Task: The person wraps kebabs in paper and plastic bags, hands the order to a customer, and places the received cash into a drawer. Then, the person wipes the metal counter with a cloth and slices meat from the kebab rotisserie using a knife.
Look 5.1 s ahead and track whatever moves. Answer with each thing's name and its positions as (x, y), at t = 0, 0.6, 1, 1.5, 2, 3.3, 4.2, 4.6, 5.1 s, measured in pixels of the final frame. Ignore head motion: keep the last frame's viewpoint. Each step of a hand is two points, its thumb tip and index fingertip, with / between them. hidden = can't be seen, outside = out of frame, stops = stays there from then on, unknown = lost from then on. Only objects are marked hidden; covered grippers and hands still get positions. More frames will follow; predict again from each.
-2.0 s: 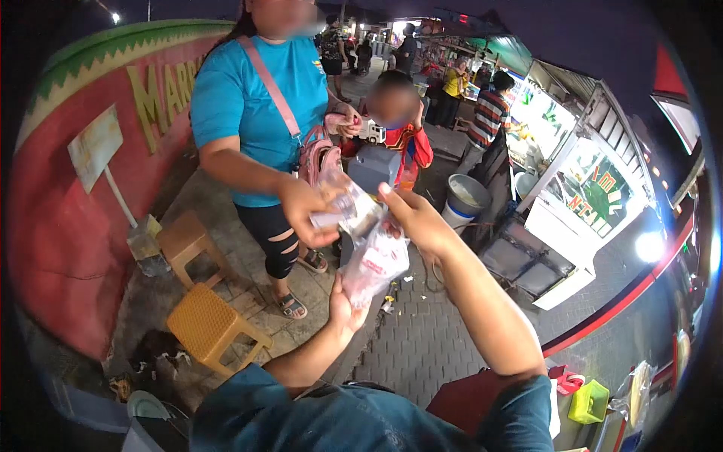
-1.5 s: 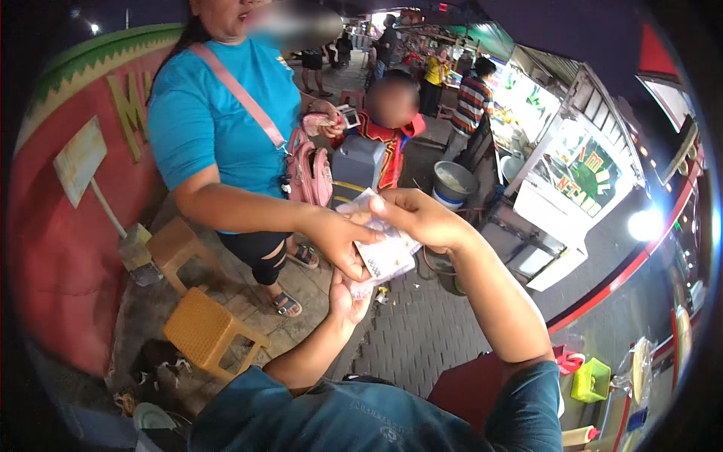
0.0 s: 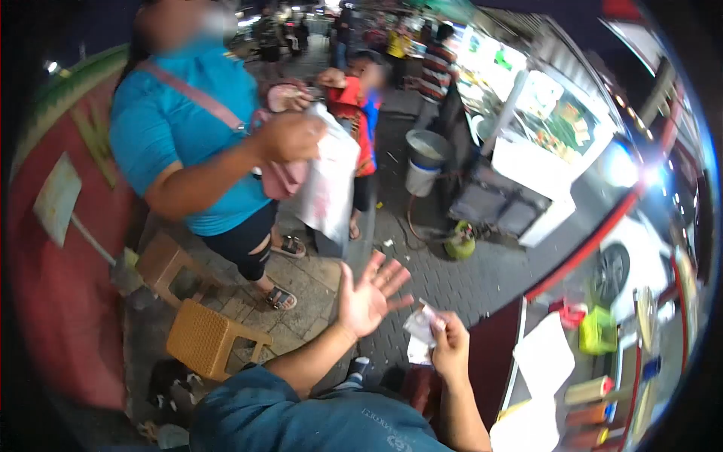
banknotes: (420, 333) outside outside outside hidden hidden hidden hidden hidden
stack of white and brown wrapping papers: (526, 429) (526, 429) (526, 429) (526, 429) (519, 441) (539, 368) (541, 361) (575, 351) (653, 321)
left hand: (346, 272)/(387, 262) outside outside outside (545, 441)/(549, 439) (570, 329)/(570, 316) (540, 337)/(540, 328) (548, 331)/(544, 326) (546, 328)/(543, 326)
right hand: (437, 320)/(430, 318) outside outside outside outside outside/(503, 448) (564, 374)/(562, 389) (608, 352)/(608, 352) unknown

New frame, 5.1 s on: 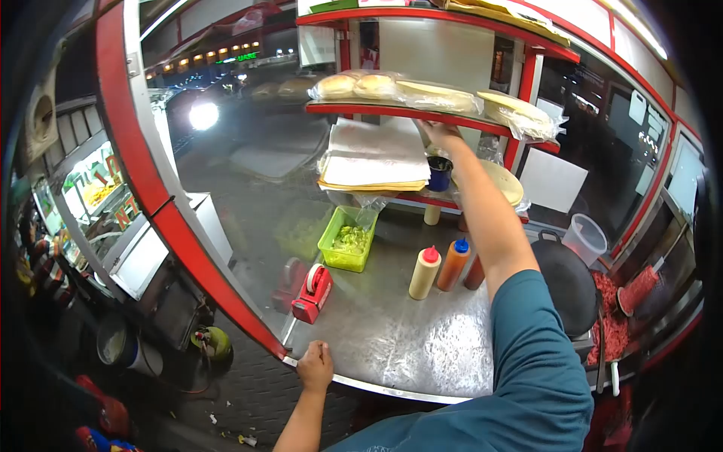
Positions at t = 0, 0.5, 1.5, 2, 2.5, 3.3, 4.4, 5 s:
orange cloth: hidden hidden (496, 419) (509, 424) (592, 289) (519, 394) (431, 359) (407, 267)
blue cup: (438, 173) (439, 134) (405, 154) stops
mayonnaise squeeze bottle with red cap: (425, 273) (425, 273) (429, 271) (456, 267) stops
left hand: (325, 345)/(322, 346) (326, 345)/(323, 345) (430, 293)/(422, 271) (453, 332)/(445, 307) (537, 394)/(555, 405) outside (348, 421)/(385, 434) (289, 389)/(319, 393)
right hand: (412, 125)/(425, 117) (422, 138)/(454, 119) (499, 434)/(497, 439) (517, 419)/(515, 424) (599, 271)/(601, 266) (535, 394)/(540, 366) (427, 366)/(437, 364) (403, 252)/(409, 238)

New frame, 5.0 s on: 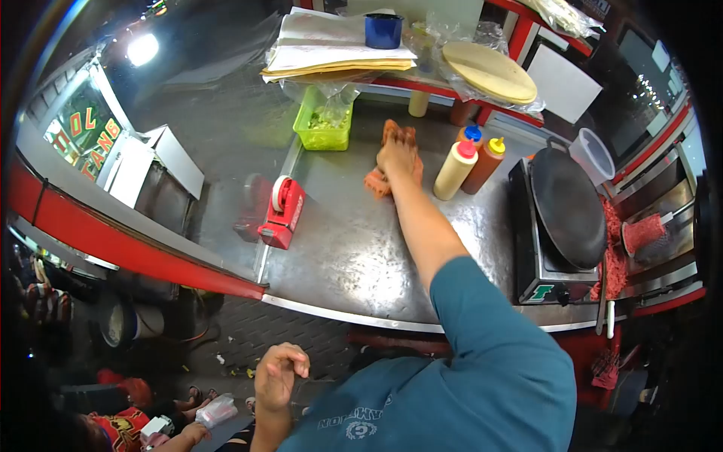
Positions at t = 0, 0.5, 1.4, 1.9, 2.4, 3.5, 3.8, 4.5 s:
orange cloth: (392, 167) (390, 314) (503, 341) stops
left hand: (265, 366)/(302, 358) (332, 338)/(359, 330) (523, 360)/(525, 353) (503, 355)/(507, 338) (520, 368)/(512, 362) (508, 337)/(497, 335) (509, 332)/(499, 329) (507, 341)/(503, 344)
right hand: (386, 150)/(393, 133) (381, 330)/(362, 318) (504, 354)/(502, 346) (514, 354)/(513, 350) (509, 402)/(506, 402) (540, 413)/(542, 418) (542, 413)/(543, 418) (496, 373)/(493, 374)

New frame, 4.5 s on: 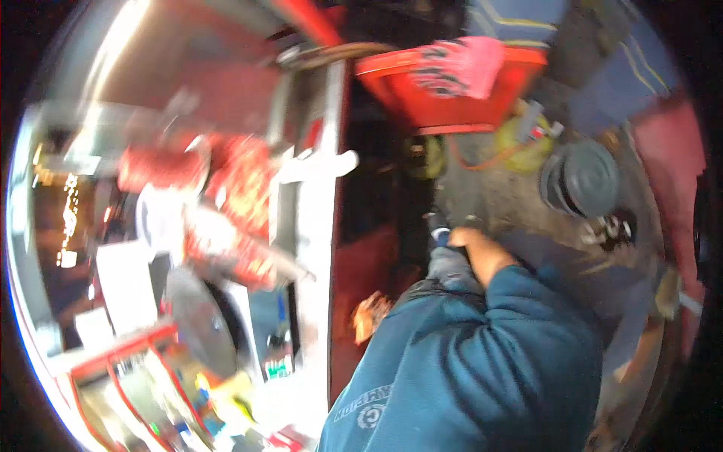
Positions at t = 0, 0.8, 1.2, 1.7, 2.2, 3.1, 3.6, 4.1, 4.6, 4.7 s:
long wooden spatula: (260, 251) (233, 236) (211, 239) (203, 315) (230, 345) (251, 335) (228, 241) (223, 222) stops
long knife with white handle: (299, 168) (299, 168) (299, 168) (299, 168) (290, 172) (363, 233) (184, 221) (166, 190) (156, 178) (167, 173)
left hand: (370, 302)/(377, 298) (352, 373)/(361, 369) (343, 363)/(347, 353) (263, 325)/(252, 311) (285, 398)/(289, 378) (280, 391)/(283, 368) (275, 310)/(266, 288) (269, 261)/(253, 252) (282, 268)/(258, 258) (284, 264)/(259, 255)
right hand: (447, 235)/(450, 232) (286, 268)/(260, 239) (248, 247)/(235, 231) (281, 324)/(274, 319) (309, 188)/(313, 164) (450, 296)/(457, 284) (273, 239)/(260, 225) (251, 199)/(228, 181) (242, 197)/(214, 183) (260, 193)/(233, 179)

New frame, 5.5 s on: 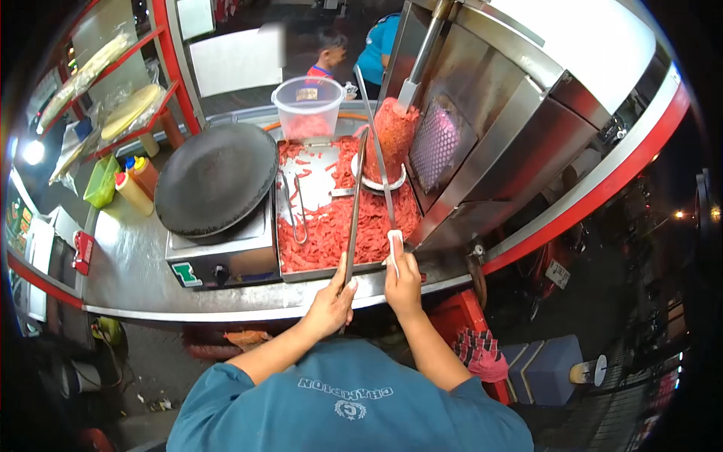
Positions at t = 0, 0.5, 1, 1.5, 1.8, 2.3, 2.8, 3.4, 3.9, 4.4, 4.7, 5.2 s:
long wooden spatula: (355, 215) (354, 210) (340, 233) (343, 214) (346, 208) (349, 206) (353, 207) (339, 227) (345, 209) (349, 209) (348, 204) (353, 200)
long knife with white handle: (382, 169) (378, 192) (368, 217) (399, 172) (395, 198) (392, 188) (378, 174) (366, 210) (396, 189) (389, 156) (393, 200) (379, 177)
left hand: (356, 286)/(341, 253) (357, 264)/(348, 239) (329, 264)/(340, 263) (331, 301)/(326, 268) (335, 297)/(328, 262) (347, 285)/(337, 252) (356, 272)/(342, 241) (330, 249)/(339, 251) (332, 297)/(326, 263) (342, 289)/(333, 256) (345, 287)/(334, 253) (355, 271)/(341, 239)
right hand: (390, 266)/(397, 243) (393, 284)/(399, 257) (376, 308)/(386, 278) (391, 282)/(405, 255) (388, 294)/(399, 271) (392, 291)/(402, 269) (390, 270)/(396, 245) (374, 301)/(382, 272) (395, 290)/(405, 270) (385, 268)/(398, 242) (389, 293)/(400, 272) (392, 278)/(398, 255)

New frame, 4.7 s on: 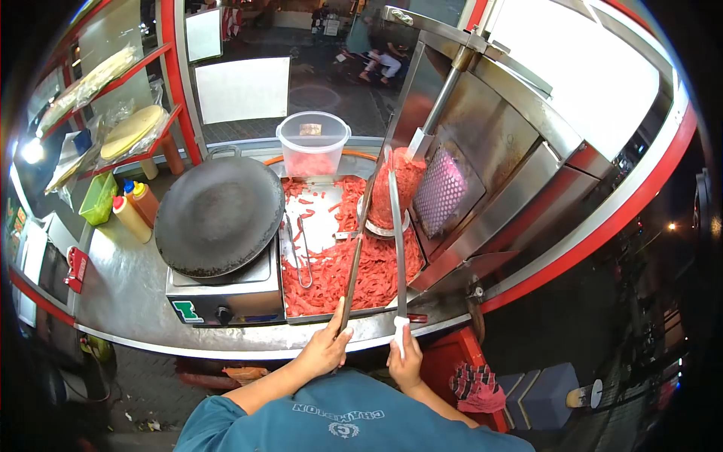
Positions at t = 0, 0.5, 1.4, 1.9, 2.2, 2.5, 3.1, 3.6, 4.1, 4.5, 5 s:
long wooden spatula: (356, 251) (360, 247) (348, 266) (356, 253) (357, 250) (359, 253) (351, 264) (356, 254) (358, 262) (349, 264) (355, 254)
long knife with white handle: (399, 246) (387, 224) (407, 197) (401, 244) (398, 243) (386, 215) (406, 248) (396, 239) (379, 226) (399, 200) (399, 211)
left hand: (352, 333)/(340, 298) (363, 317)/(348, 285) (334, 346)/(331, 313) (350, 333)/(340, 299) (358, 322)/(344, 289) (363, 315)/(347, 283) (341, 345)/(334, 311) (358, 328)/(343, 294) (359, 294)/(357, 272) (337, 338)/(334, 309) (346, 333)/(336, 299)
right hand: (393, 336)/(404, 316) (397, 322)/(403, 300) (394, 308)/(409, 281) (396, 336)/(407, 315) (397, 331)/(407, 312) (397, 312)/(402, 291) (397, 339)/(410, 317) (397, 332)/(407, 311) (392, 315)/(399, 288) (391, 311)/(403, 284) (393, 314)/(407, 288)

